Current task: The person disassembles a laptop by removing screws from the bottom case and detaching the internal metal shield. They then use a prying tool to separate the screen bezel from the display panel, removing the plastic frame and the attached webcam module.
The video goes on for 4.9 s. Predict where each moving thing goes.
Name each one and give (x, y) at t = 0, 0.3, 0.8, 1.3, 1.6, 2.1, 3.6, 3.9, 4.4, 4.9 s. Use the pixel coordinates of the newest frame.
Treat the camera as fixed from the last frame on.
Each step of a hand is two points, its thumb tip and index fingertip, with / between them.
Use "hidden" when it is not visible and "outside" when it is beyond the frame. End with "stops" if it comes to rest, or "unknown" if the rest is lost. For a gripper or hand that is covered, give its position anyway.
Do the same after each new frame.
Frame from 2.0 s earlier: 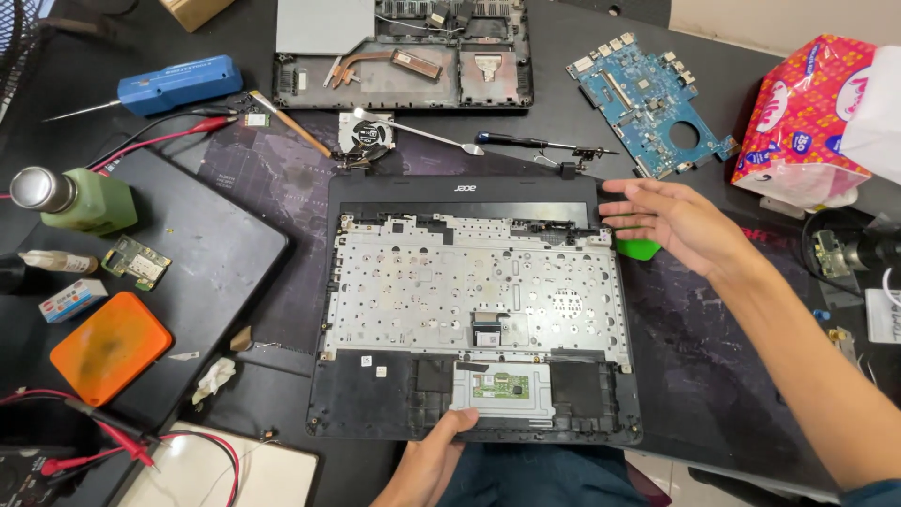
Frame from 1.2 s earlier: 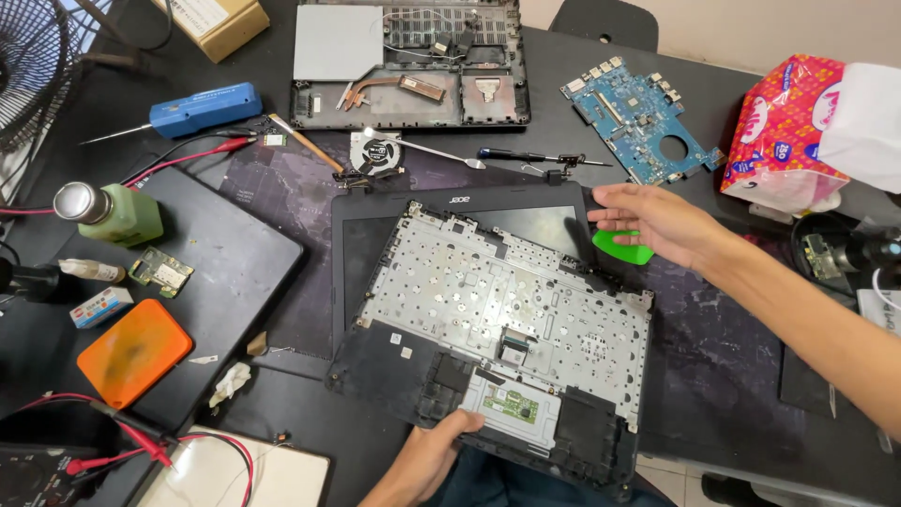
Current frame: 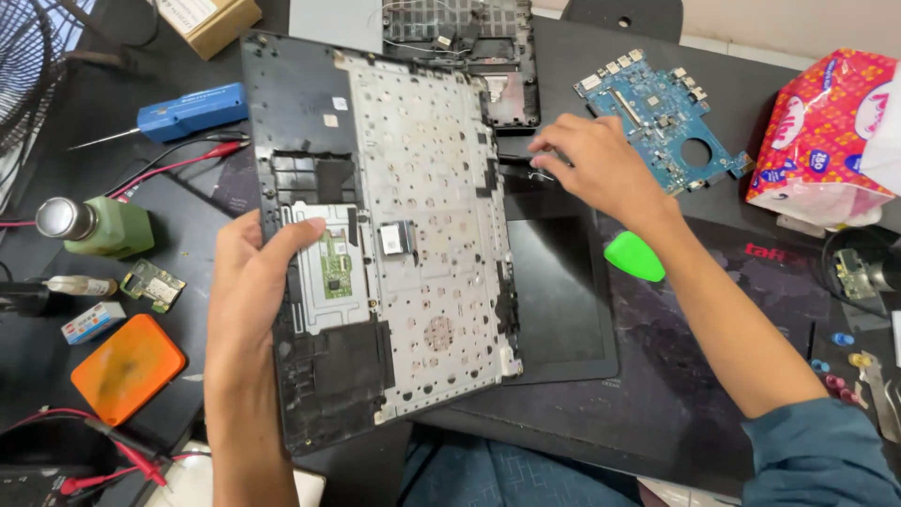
laptop palmrest with metal keyboard plate: (387, 239) (399, 248) (405, 248) (403, 245) (404, 243) (404, 243) (412, 249) (410, 251) (409, 257) (408, 265)
touchpad module with green circuit board: (331, 268) (349, 275) (363, 276) (364, 272) (365, 271) (365, 273) (373, 274) (371, 276) (372, 285) (371, 285)
black precision screwdriver with blue cap: (524, 159) (514, 156) (482, 146) (466, 163) (468, 164) (461, 171) (462, 171) (491, 144) (531, 119) (340, 218)
left hand: (318, 225)/(325, 215) (337, 234)/(349, 227) (350, 234)/(362, 227) (350, 231)/(365, 229) (351, 231)/(364, 228) (353, 230)/(367, 213) (357, 237)/(385, 202) (368, 232)/(384, 205) (379, 232)/(391, 228) (367, 226)/(384, 221)
right hand: (539, 156)/(539, 145) (519, 152)/(516, 137) (554, 130)/(652, 79) (535, 145)/(590, 117) (531, 149)/(587, 121) (531, 148)/(590, 136) (512, 151)/(576, 119) (556, 119)/(617, 72) (562, 115)/(618, 72) (366, 240)/(373, 210)

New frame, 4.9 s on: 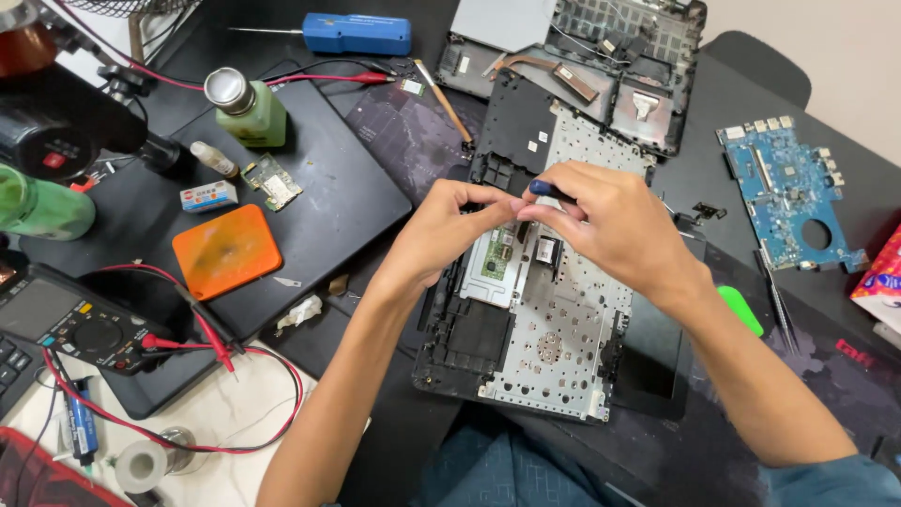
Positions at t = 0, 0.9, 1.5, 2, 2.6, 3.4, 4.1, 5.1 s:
laptop palmrest with metal keyboard plate: (538, 256) (545, 261) (548, 262) (522, 271) (549, 289) (549, 262) (585, 68) (612, 43)
touchpad module with green circuit board: (494, 262) (497, 257) (499, 258) (481, 263) (522, 289) (790, 327) (704, 163) (797, 77)
black precision screwdriver with blue cap: (543, 190) (391, 52) (412, 31) (776, 227) (788, 266) stops
left hand: (517, 207)/(528, 208) (491, 216)/(503, 136) (494, 219)/(491, 132) (481, 203)/(493, 181) (516, 219)/(527, 196) (502, 190)/(518, 178) (511, 78)/(512, 70) (531, 55)/(546, 65)
right hand: (525, 219)/(538, 194) (405, 68)/(407, 57) (423, 50)/(425, 42) (757, 218)/(771, 182) (588, 313)/(594, 250) (832, 336)/(811, 304) (757, 153)/(725, 146) (824, 73)/(797, 80)

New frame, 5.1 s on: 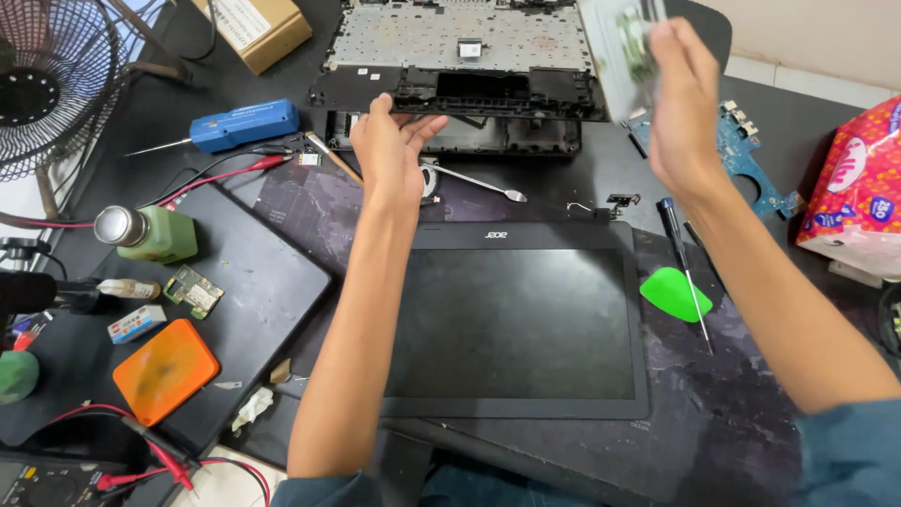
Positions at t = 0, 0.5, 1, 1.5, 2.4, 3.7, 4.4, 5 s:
laptop palmrest with metal keyboard plate: (465, 54) (452, 36) (454, 33) (445, 79) stops
touchpad module with green circuit board: (624, 49) (444, 139) (413, 122) hidden hidden hidden hidden hidden
small laptop cooling fan: (425, 182) (425, 182) (425, 182) (425, 182) (409, 176) (403, 72) (383, 82) (383, 82)
blue laptop motherboard: (732, 158) (732, 158) (732, 158) (732, 158) (732, 158) (732, 158) (657, 141) (479, 53)
double-ended metal spudger: (473, 182) (473, 182) (473, 182) (473, 182) (482, 180) (502, 183) stops
left hand: (383, 94)/(403, 98) (343, 49)/(366, 50) (337, 62)/(373, 70) (362, 114)/(369, 121) (430, 194)/(391, 160) (430, 108)/(401, 73) (401, 162)/(378, 132) (397, 167)/(374, 143)
right hand: (645, 39)/(625, 52) (468, 142)/(467, 135) (440, 122)/(428, 98) (528, 220)/(513, 206) (529, 186)/(526, 176) (592, 134)/(608, 81) (622, 164)/(656, 91) (464, 100)/(436, 6)

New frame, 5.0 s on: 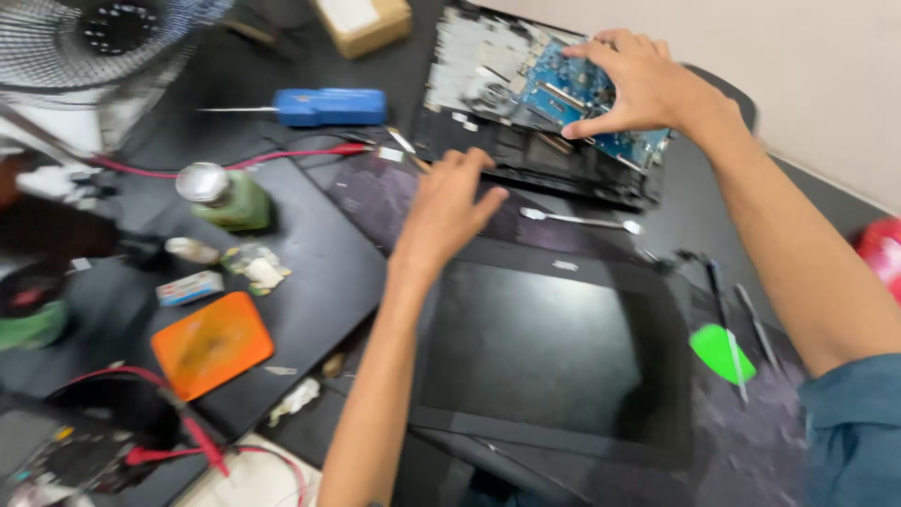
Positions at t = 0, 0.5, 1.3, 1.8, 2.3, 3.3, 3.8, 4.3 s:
black precision screwdriver with blue cap: (726, 324) (726, 324) (726, 324) (726, 324) (726, 324) (752, 359) (834, 350) (848, 328)
Acer laptop display assembly: (552, 352) (552, 352) (552, 352) (555, 358) (567, 371) (581, 324) (577, 320) (581, 314)
blue laptop motherboard: (598, 101) (553, 89) (541, 102) stops
green plastic pry pick: (722, 353) (722, 353) (722, 353) (722, 353) (722, 353) (722, 353) (722, 353) (733, 371)
left hand: (501, 188)/(486, 160) (511, 189)/(496, 160) (615, 349)/(612, 307) (594, 486)/(613, 432) (595, 506)/(635, 489) (633, 370)/(695, 368) (644, 379)/(682, 365) (703, 381)/(695, 352)
right hand: (578, 142)/(575, 50) (533, 123)/(535, 49) outside unknown

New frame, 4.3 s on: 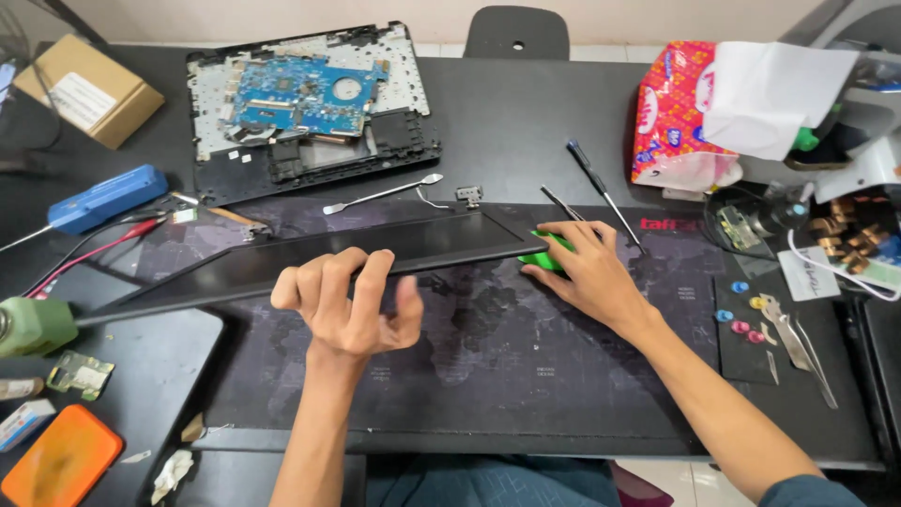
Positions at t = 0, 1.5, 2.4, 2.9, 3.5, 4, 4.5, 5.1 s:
Acer laptop display assembly: (324, 268) (280, 231) (288, 218) (285, 216) (286, 213) (285, 240) (268, 248) (261, 248)
green plastic pry pick: (546, 252) (583, 221) (583, 232) (579, 235) (582, 238) (613, 260) (581, 257) (572, 242)
left hand: (403, 273)/(385, 254) (511, 231)/(468, 211) (496, 208)/(463, 205) (498, 203)/(461, 209) (501, 211)/(466, 207) (451, 240)/(414, 228) (453, 248)/(416, 240) (452, 249)/(416, 243)
right hand: (527, 274)/(538, 240) (558, 222)/(554, 205) (537, 210)/(536, 194) (535, 204)/(536, 191) (536, 206)/(532, 188) (558, 227)/(554, 196) (518, 242)/(499, 209) (513, 244)/(493, 217)

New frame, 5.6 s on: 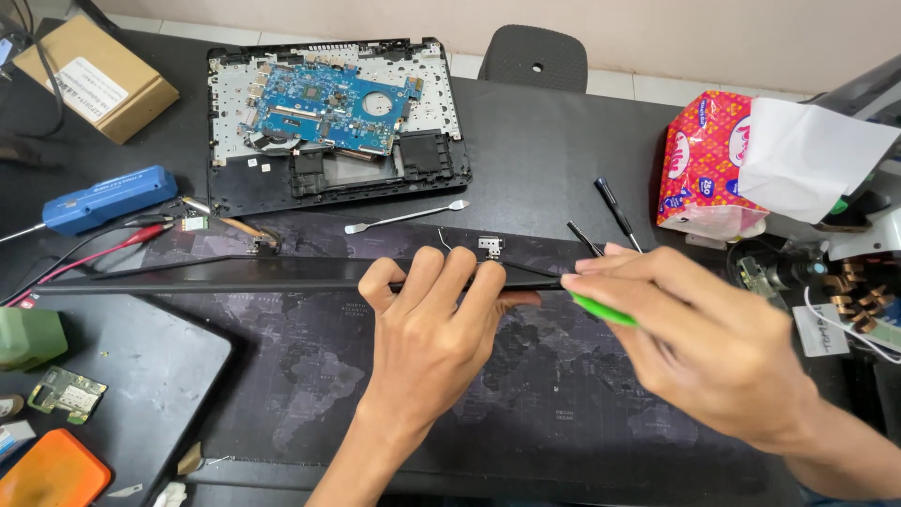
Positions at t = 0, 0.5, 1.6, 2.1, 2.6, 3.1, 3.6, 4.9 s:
Acer laptop display assembly: (310, 275) (321, 279) (301, 280) (303, 282) (293, 280) (282, 279) (276, 285) (261, 283)
green plastic pry pick: (602, 308) (636, 286) (563, 297) (587, 275) (570, 281) (512, 289) (500, 286) (458, 291)
left hand: (524, 287)/(489, 291) (494, 313)/(489, 284) (476, 299)/(434, 296) (479, 304)/(438, 299) (409, 301)/(365, 292) (410, 301)/(371, 296) (413, 298)/(372, 297) (418, 294)/(377, 295)
right hand: (587, 303)/(576, 274) (598, 309)/(581, 281) (545, 313)/(530, 279) (546, 305)/(530, 283) (535, 306)/(521, 280) (492, 314)/(477, 285) (494, 295)/(467, 264) (443, 298)/(427, 272)

